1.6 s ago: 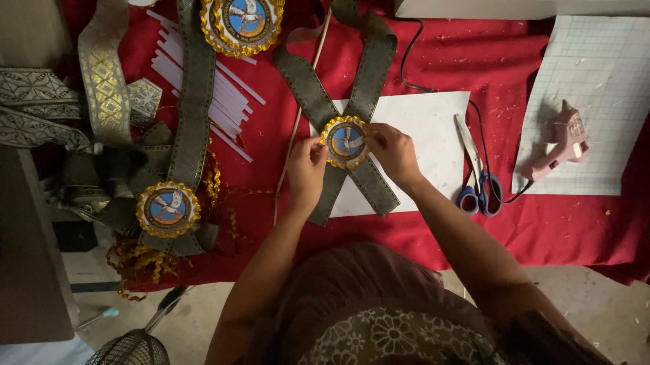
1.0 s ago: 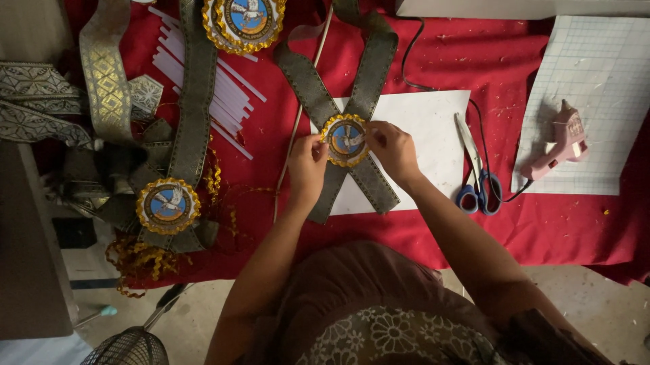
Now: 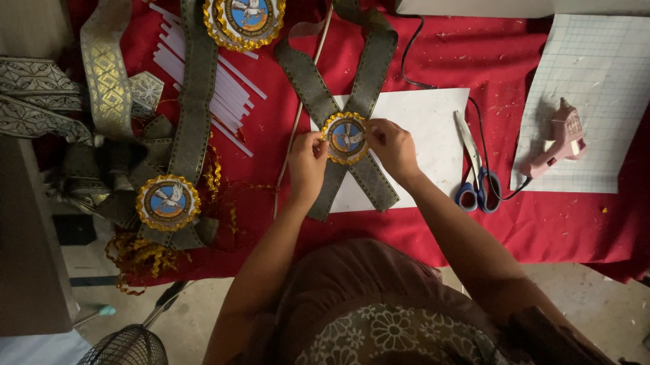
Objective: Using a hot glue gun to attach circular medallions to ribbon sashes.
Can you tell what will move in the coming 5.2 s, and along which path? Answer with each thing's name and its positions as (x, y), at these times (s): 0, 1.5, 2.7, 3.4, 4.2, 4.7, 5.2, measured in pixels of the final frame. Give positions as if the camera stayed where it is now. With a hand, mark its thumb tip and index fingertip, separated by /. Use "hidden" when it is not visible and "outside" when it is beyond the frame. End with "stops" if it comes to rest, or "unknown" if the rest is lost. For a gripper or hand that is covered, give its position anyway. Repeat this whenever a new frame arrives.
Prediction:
crossed olive-green ribbon sash: (354, 111) (354, 111) (354, 111) (354, 111) (354, 111) (344, 155) (343, 148)
left hand: (327, 142)/(320, 135) (327, 142)/(320, 134) (327, 155)/(325, 141) (330, 153)/(325, 134) (336, 195)/(342, 181) stops
right hand: (368, 135)/(369, 123) (368, 135)/(370, 125) (357, 150)/(350, 131) (366, 150)/(371, 127) (353, 180)/(345, 171) (354, 157)/(354, 153) (362, 132)/(362, 127)

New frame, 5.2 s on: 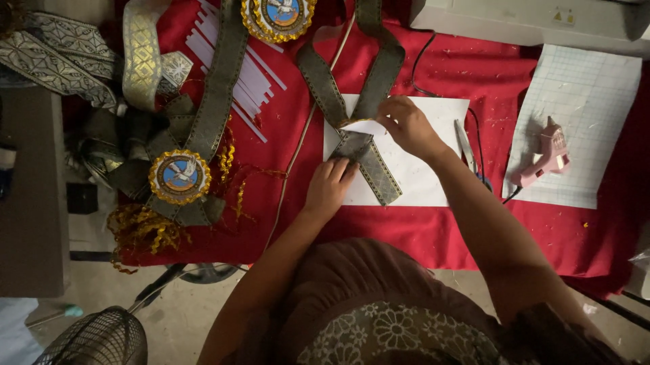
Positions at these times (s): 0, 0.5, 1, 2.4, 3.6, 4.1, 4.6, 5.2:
gold-rimmed dove medallion: (363, 125) (375, 106) (385, 76) (370, 155) (367, 148) (370, 157) (372, 162) (372, 135)
crossed olive-green ribbon sash: (355, 141) (356, 134) (356, 130) (360, 123) (360, 123) (360, 123) (358, 134) (378, 101)
left hand: (346, 178)/(356, 165) (347, 179)/(355, 164) (346, 181)/(354, 165) (336, 159)/(339, 161) (343, 162)/(339, 160) (344, 168)/(339, 163) (341, 166)/(339, 162) (344, 148)/(345, 146)
right hand: (380, 119)/(380, 115) (399, 90)/(400, 87) (411, 54)/(412, 54) (396, 166)/(401, 157) (393, 141)/(395, 134) (401, 150)/(401, 143) (383, 129)/(347, 134) (415, 127)/(409, 135)

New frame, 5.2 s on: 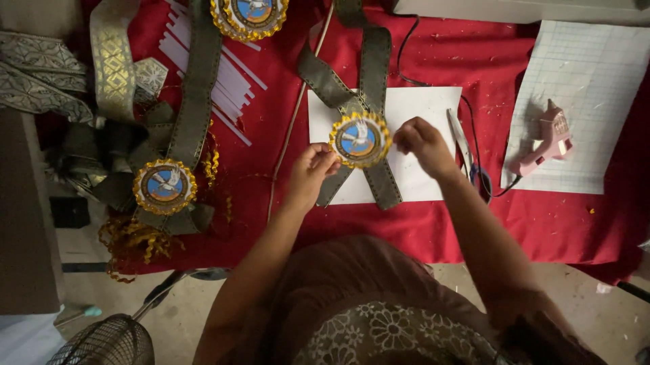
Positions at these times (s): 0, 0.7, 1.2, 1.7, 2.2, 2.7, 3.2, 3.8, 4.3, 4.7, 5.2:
gold-rimmed dove medallion: (360, 139) (329, 69) (326, 109) (313, 131) (332, 112) (363, 108) (379, 125) (371, 141) (351, 169) (349, 160) (348, 160)
crossed olive-green ribbon sash: (361, 107) (381, 123) (372, 134) (356, 151) (374, 162) (374, 162) (374, 162) (358, 136) (355, 144) (356, 130) (353, 130)
left hand: (332, 154)/(333, 152) (318, 102)/(317, 93) (317, 128)/(319, 113) (304, 146)/(302, 133) (315, 138)/(315, 132) (337, 131)/(334, 129) (340, 146)/(329, 134) (339, 169)/(332, 165) (310, 84)/(328, 59) (306, 37)/(296, 46) (373, 76)/(354, 51)
right hand: (404, 127)/(398, 135) (427, 99)/(422, 107) (384, 143)/(381, 145) (367, 154)/(366, 154) (404, 138)/(400, 129) (397, 136)/(393, 132) (398, 136)/(399, 136) (390, 146)/(390, 146) (374, 170)/(373, 165) (371, 164)/(372, 159) (370, 164)/(371, 161)

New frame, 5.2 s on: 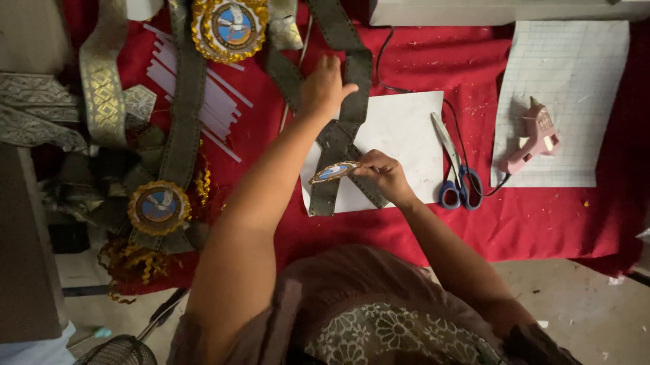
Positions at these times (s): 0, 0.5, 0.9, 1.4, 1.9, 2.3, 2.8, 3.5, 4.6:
gold-rimmed dove medallion: (334, 171) (334, 173) (336, 169) (341, 135) (342, 144) (342, 143) stops
crossed olive-green ribbon sash: (337, 141) (337, 141) (343, 138) (344, 115) stops
left hand: (355, 86)/(334, 63) (363, 78)/(343, 55) (361, 44)/(360, 31) (305, 123)/(304, 121) (319, 150)/(316, 146) (319, 146)/(318, 142) (320, 142)/(316, 138) stops
right hand: (357, 173)/(357, 170) (356, 173)/(356, 169) (358, 169)/(358, 166) (365, 144)/(363, 145) (366, 149)/(363, 150) (366, 144)/(367, 151) (364, 143)/(367, 147) (362, 142)/(366, 144) (360, 139)/(363, 143)

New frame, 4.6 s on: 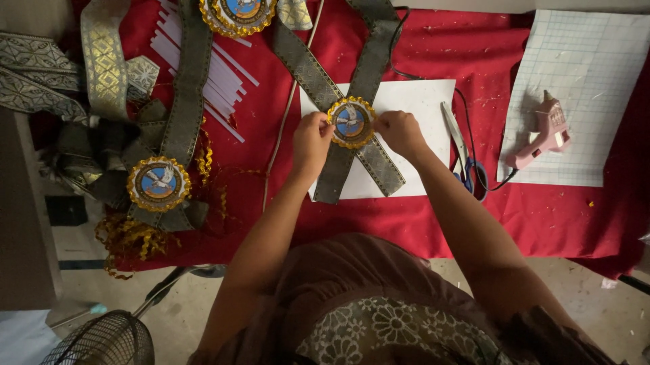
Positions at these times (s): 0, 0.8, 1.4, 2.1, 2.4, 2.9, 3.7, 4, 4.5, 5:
gold-rimmed dove medallion: (351, 122) (352, 120) (347, 119) (366, 91) (365, 62) (374, 90) (378, 115) (374, 131) (388, 130) (391, 128)
crossed olive-green ribbon sash: (359, 96) (359, 96) (350, 145) (352, 125) (352, 120) (347, 118) (345, 115) (340, 126) (344, 125) (348, 136)
left hand: (333, 125)/(325, 117) (329, 121)/(324, 116) (366, 176)/(365, 152) (367, 171)/(367, 151) (368, 169)/(368, 150) (311, 100)/(307, 97) (331, 138)/(316, 122) (334, 155)/(324, 145) (325, 160)/(314, 147) (351, 96)/(350, 87)
right hand: (373, 123)/(376, 127) (373, 123)/(377, 127) (368, 118)/(369, 128) (369, 83)/(368, 82) (389, 29)/(386, 40) (403, 105)/(398, 108) (396, 134)/(389, 137) (396, 146)/(388, 148) (405, 148)/(395, 146) (409, 150)/(401, 153)

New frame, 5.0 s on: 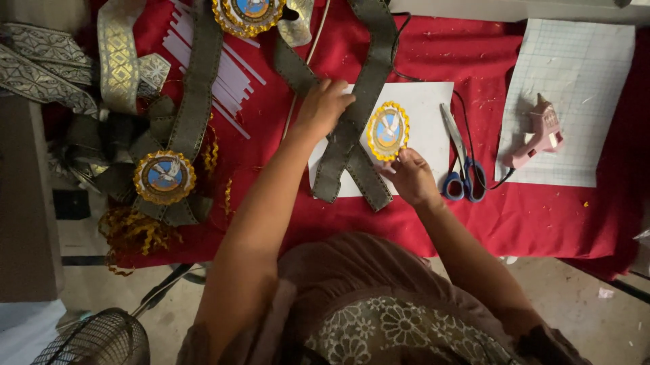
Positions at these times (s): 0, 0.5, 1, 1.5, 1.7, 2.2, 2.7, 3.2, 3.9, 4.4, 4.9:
gold-rimmed dove medallion: (388, 131) (353, 133) (350, 149) (348, 142) (347, 139) stops
crossed olive-green ribbon sash: (345, 137) (352, 108) stops
left hand: (349, 99)/(348, 91) (330, 143)/(325, 135) (328, 156)/(326, 152) (329, 148)/(321, 135) (328, 146)/(322, 130) (329, 145)/(321, 128) (328, 142)/(322, 127) (329, 144)/(322, 128) (326, 141)/(321, 130) stops
right hand: (405, 153)/(397, 156) (375, 153)/(368, 158) (379, 145)/(376, 149) (370, 135)/(372, 137) (368, 132)/(372, 134) stops

